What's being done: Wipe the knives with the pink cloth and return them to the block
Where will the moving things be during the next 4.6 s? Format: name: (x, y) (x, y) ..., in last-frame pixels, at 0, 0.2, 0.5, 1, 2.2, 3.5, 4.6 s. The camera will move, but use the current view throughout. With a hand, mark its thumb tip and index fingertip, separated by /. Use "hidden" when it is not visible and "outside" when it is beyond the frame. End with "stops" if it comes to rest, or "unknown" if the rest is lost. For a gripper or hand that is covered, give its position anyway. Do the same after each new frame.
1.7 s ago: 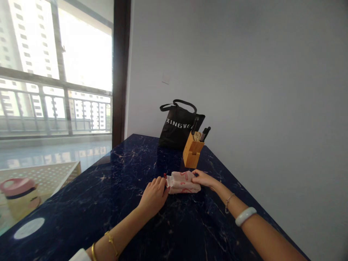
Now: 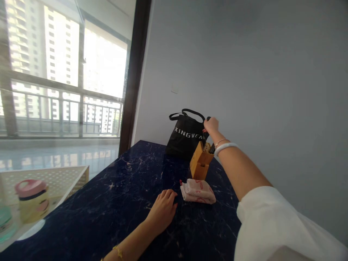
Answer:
pink cloth: (198, 191) (198, 191) (198, 191) (198, 191) (213, 195) (212, 200) (210, 204)
cleaver with black handle: hidden (207, 123) (178, 129) (159, 175) hidden (179, 187) (178, 187)
left hand: (176, 202)/(179, 196) (175, 201)/(178, 192) (167, 182)/(172, 183) (152, 178)/(162, 180) unknown

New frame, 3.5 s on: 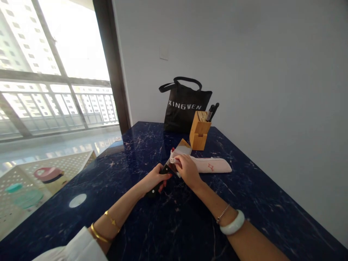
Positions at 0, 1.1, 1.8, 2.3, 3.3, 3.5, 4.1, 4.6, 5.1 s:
pink cloth: (207, 165) (204, 168) (218, 166) (215, 166) (210, 168) (209, 167) (220, 162) (218, 163) (215, 164)
cleaver with black handle: (175, 158) (175, 158) (177, 168) (177, 167) (175, 162) (175, 161) (178, 168) (178, 168) (177, 171)
left hand: (173, 174)/(165, 171) (170, 179)/(165, 173) (170, 184)/(168, 177) (169, 183)/(168, 177) (168, 180)/(166, 174) (168, 180)/(165, 174) (170, 184)/(166, 178) stops
right hand: (177, 162)/(174, 160) (174, 169)/(170, 165) (191, 150)/(191, 146) (187, 160)/(187, 157) (181, 173)/(180, 170) (182, 177)/(181, 174) (197, 159)/(197, 155) (195, 156)/(193, 151) (190, 162)/(186, 158)

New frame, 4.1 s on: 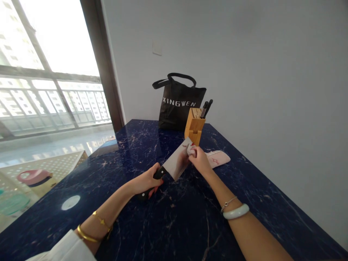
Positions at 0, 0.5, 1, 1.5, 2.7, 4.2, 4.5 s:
pink cloth: (214, 158) (213, 159) (210, 160) (211, 159) (205, 167) (218, 165) (220, 165)
cleaver with black handle: (173, 165) (173, 165) (172, 168) (172, 165) (173, 157) (176, 146) (181, 153)
left hand: (165, 181)/(161, 175) (166, 184)/(163, 177) (167, 183)/(163, 176) (165, 180)/(162, 173) (166, 179)/(162, 172) (162, 167)/(156, 158) (168, 173)/(161, 174)
right hand: (192, 156)/(192, 152) (189, 153)/(188, 148) (185, 159)/(181, 155) (187, 160)/(185, 159) (173, 171)/(171, 167) (189, 155)/(187, 152) (188, 155)/(183, 153)

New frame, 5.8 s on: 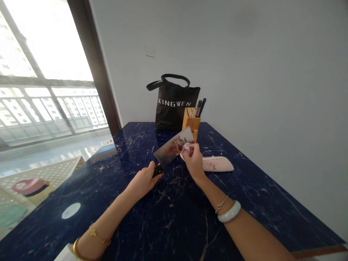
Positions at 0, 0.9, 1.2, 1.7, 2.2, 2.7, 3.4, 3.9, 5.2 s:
pink cloth: (214, 164) (210, 166) (209, 167) (203, 175) (206, 175) (206, 175) (222, 176) (224, 178) (205, 174)
cleaver with black handle: (170, 151) (162, 155) (166, 161) (167, 162) (166, 163) (167, 155) (168, 159) (170, 162) (169, 155)
left hand: (161, 174)/(155, 172) (161, 174)/(154, 177) (163, 179)/(156, 176) (161, 180)/(157, 177) (162, 181)/(157, 178) (161, 178)/(155, 179) (163, 179)/(156, 179) stops
right hand: (186, 150)/(188, 148) (186, 151)/(190, 150) (181, 151)/(182, 149) (165, 155)/(163, 154) (169, 156)/(167, 153) (166, 169)/(164, 169) (186, 155)/(185, 153) (187, 150)/(186, 147) (166, 171)/(165, 168)

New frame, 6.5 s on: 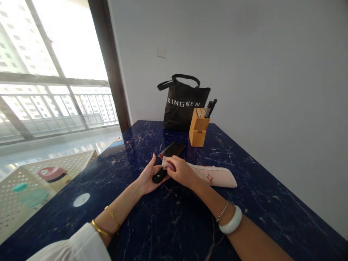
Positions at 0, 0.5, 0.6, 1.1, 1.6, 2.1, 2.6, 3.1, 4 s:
pink cloth: (209, 175) (207, 174) (204, 173) (214, 175) (212, 176) (204, 176) (197, 180) (191, 186) (158, 181)
cleaver with black handle: (170, 154) (171, 153) (169, 153) (160, 151) (158, 148) (169, 151) (166, 150) (167, 151) (168, 140)
left hand: (156, 154)/(174, 169) (156, 155)/(174, 168) (153, 154)/(170, 168) (158, 160)/(163, 158) (156, 159)/(157, 155) (165, 170)/(155, 153) (149, 152)/(159, 153) (156, 159)/(151, 151) (143, 147)/(144, 139)
right hand: (169, 168)/(165, 166) (168, 168)/(165, 168) (166, 171)/(163, 172) (172, 164)/(169, 162) (182, 157)/(179, 156) (169, 161)/(165, 159) (166, 157)/(163, 157) (161, 172)/(159, 170) (165, 142)/(161, 141)

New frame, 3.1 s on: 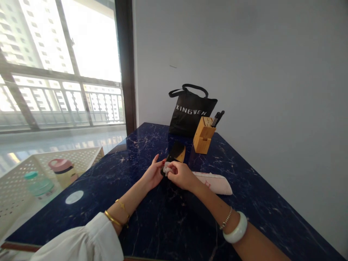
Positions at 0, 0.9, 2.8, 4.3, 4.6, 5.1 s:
pink cloth: (210, 183) (182, 176) (182, 176) (182, 176) (202, 182) (227, 182)
cleaver with black handle: (175, 154) (180, 145) (207, 111) stops
narrow knife with black handle: (216, 119) (216, 119) (216, 119) (159, 152) (147, 149) (161, 151)
left hand: (164, 161)/(159, 153) (156, 148)/(156, 141) (162, 154)/(169, 150) (161, 153)/(168, 154) (153, 152)/(156, 150) (162, 157)/(167, 158)
right hand: (170, 174)/(167, 171) (174, 146)/(170, 144) (207, 105)/(212, 104) (161, 166)/(157, 163) (159, 178)/(160, 170) (185, 164)/(186, 164)

